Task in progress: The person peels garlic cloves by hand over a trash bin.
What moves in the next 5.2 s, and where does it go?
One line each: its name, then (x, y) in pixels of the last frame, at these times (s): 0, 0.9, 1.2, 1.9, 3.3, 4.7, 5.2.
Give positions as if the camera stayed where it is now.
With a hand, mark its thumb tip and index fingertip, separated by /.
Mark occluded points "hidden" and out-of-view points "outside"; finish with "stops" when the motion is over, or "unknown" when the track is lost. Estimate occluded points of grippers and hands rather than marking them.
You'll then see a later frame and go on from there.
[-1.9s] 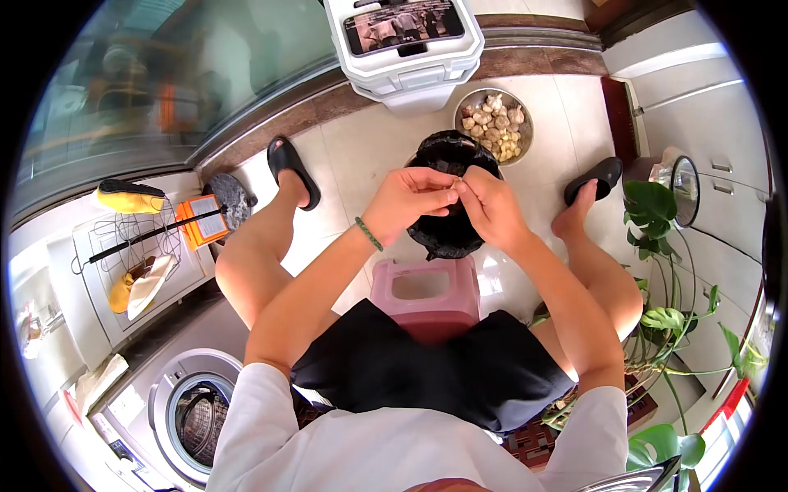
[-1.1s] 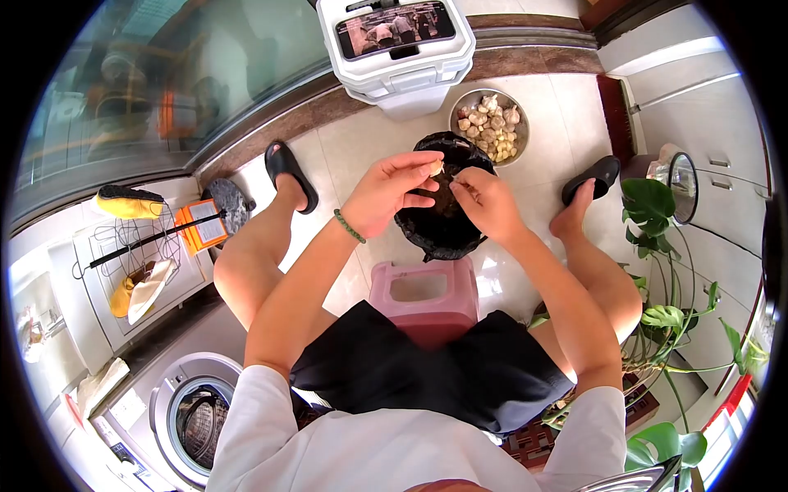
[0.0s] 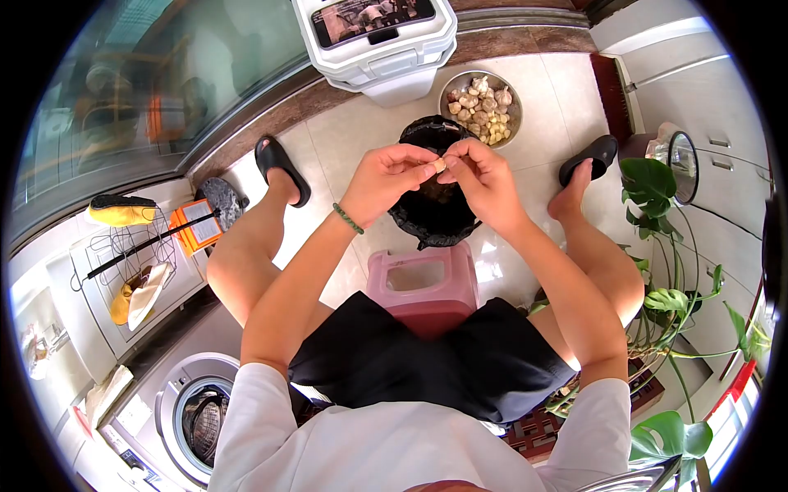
small pale garlic clove: (440, 165) (429, 153) (413, 161) (441, 170) (424, 163) (440, 175) (437, 164)
left hand: (431, 169)/(436, 160) (428, 158)/(435, 144) (417, 153)/(424, 159) (438, 158)/(461, 170) (412, 151)/(433, 167) (435, 173)/(446, 173) (429, 161)/(444, 159)
right hand: (450, 162)/(447, 162) (454, 160)/(441, 157) (479, 140)/(430, 165) (454, 181)/(452, 164) (463, 166)/(461, 156) (450, 177)/(437, 157) (448, 163)/(450, 155)

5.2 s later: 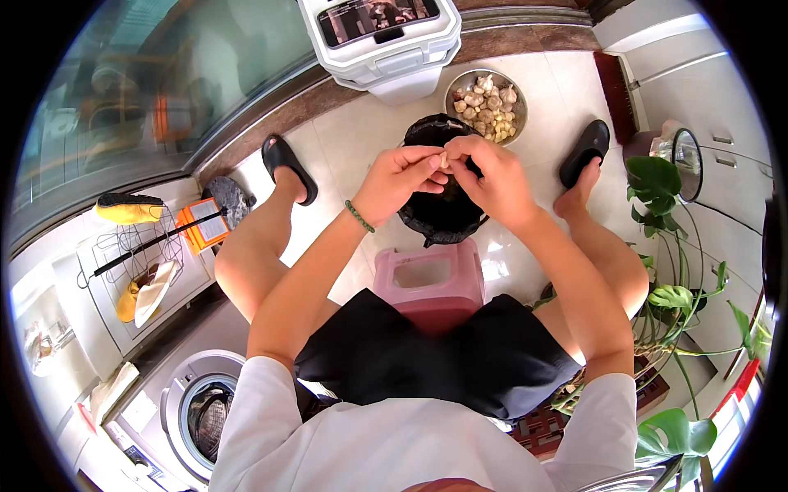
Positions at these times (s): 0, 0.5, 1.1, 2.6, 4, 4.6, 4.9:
small pale garlic clove: (443, 160) (423, 140) (440, 161) (434, 151) (441, 151) (425, 141) (437, 152)
left hand: (435, 157)/(450, 156) (411, 134)/(432, 137) (433, 150)/(447, 162) (434, 159)/(435, 146) (433, 159)/(437, 149) (414, 140)/(419, 132) (425, 150)/(432, 142)
right hand: (454, 159)/(456, 150) (450, 181)/(446, 163) (457, 164)/(457, 158) (460, 172)/(458, 169) (450, 154)/(450, 156) (456, 150)/(453, 152) (448, 163)/(455, 167)

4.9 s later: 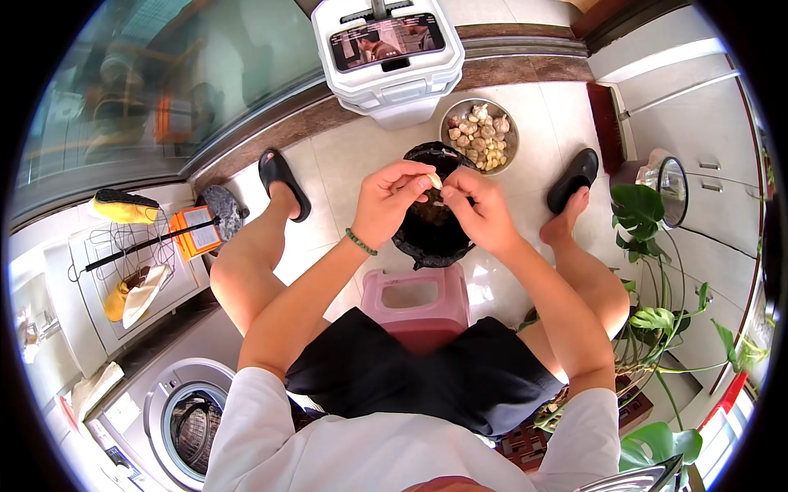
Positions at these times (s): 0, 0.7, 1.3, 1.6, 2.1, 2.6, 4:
left hand: (424, 178)/(430, 171) (435, 194)/(450, 190) (434, 194)/(445, 193) (437, 189)/(451, 184) (432, 188)/(442, 181) (440, 184)/(445, 171) (427, 178)/(431, 167)
right hand: (444, 192)/(450, 196) (445, 194)/(458, 203) (441, 189)/(459, 199) (445, 181)/(445, 197) (441, 181)/(452, 193) (445, 168)/(459, 185) (436, 164)/(445, 178)

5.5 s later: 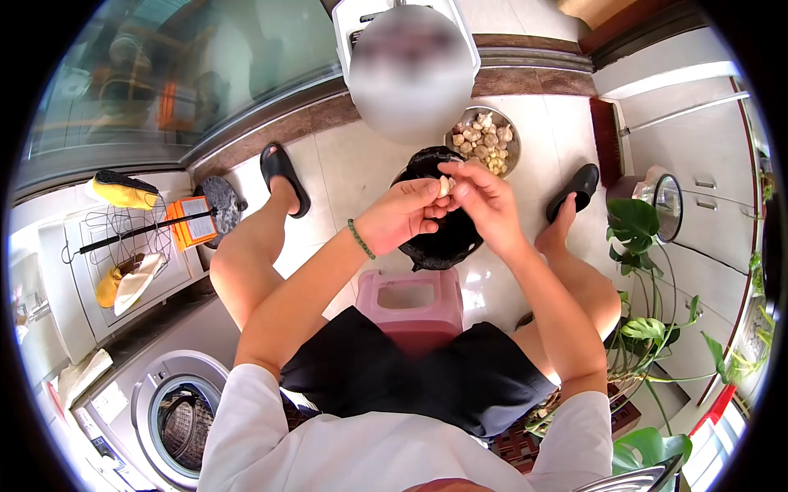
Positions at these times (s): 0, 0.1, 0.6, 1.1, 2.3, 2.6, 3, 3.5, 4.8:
small pale garlic clove: (443, 186) (443, 186) (441, 192) (446, 190) (444, 190) (438, 192) (434, 182) (429, 170) (446, 190)
left hand: (436, 182)/(446, 196) (435, 181)/(447, 192) (434, 187)/(439, 198) (434, 190)/(445, 187) (444, 192)/(450, 176) (436, 195)/(441, 181) (429, 180)/(442, 172) (424, 171)/(433, 159) (444, 195)/(451, 187)
right hand: (456, 181)/(440, 172) (442, 202)/(442, 171) (440, 205)/(439, 187) (447, 200)/(442, 193) (457, 197)/(463, 195) (475, 181)/(481, 182) (456, 194)/(456, 186) (451, 202)/(452, 196) (453, 185)/(464, 199)

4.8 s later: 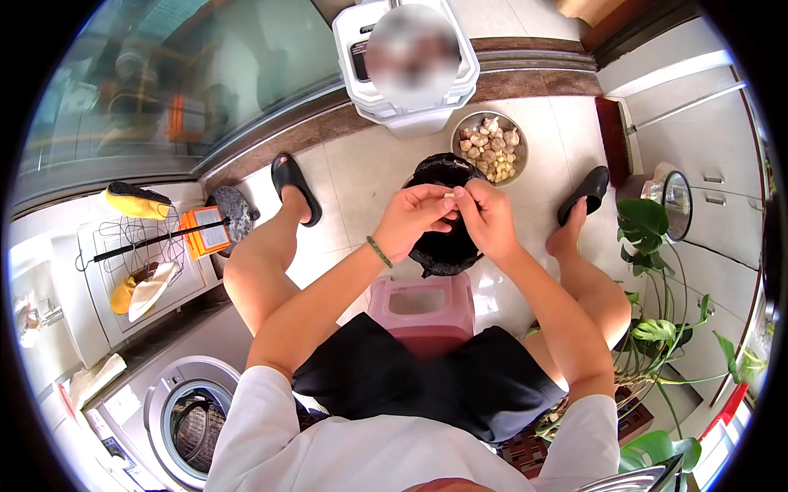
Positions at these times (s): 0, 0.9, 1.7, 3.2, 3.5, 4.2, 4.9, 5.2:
left hand: (448, 202)/(455, 194) (447, 206)/(454, 198) (441, 203)/(452, 190) (439, 199)/(445, 187) (437, 196)/(447, 184) (440, 198)/(451, 184) (438, 199)/(441, 170) (439, 203)/(443, 178)
right hand: (457, 192)/(468, 205) (453, 187)/(461, 204) (459, 187)/(464, 208) (457, 197)/(459, 195) (460, 192)/(459, 195) (464, 188)/(462, 193) (471, 177)/(460, 182) (454, 193)/(444, 189)

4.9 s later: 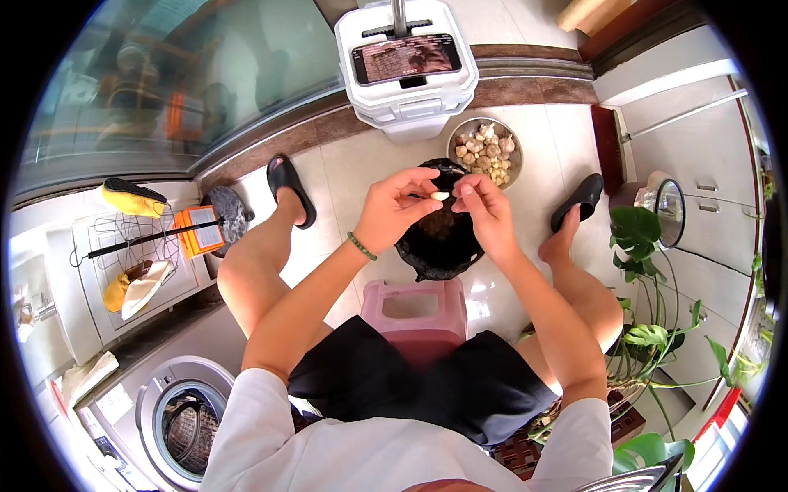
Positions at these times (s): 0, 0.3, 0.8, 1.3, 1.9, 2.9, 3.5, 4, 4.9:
garlic clove with brownish skin: hidden hidden hidden hidden hidden hidden (439, 217) (437, 211) (434, 200)
left hand: (435, 204)/(438, 175) (435, 208)/(440, 183) (428, 222)/(434, 208) (445, 267)/(451, 234) (440, 254)/(448, 237) (437, 238)/(442, 222) (429, 198)/(448, 202) (428, 209)/(437, 214) (425, 202)/(432, 197)
right hand: (468, 183)/(457, 187) (451, 199)/(441, 194) (502, 174)/(501, 172) (496, 173)/(499, 174) (471, 149)/(478, 141) (472, 144)/(475, 136) (446, 227)/(451, 217) (432, 225)/(439, 217) (434, 210)/(434, 197)

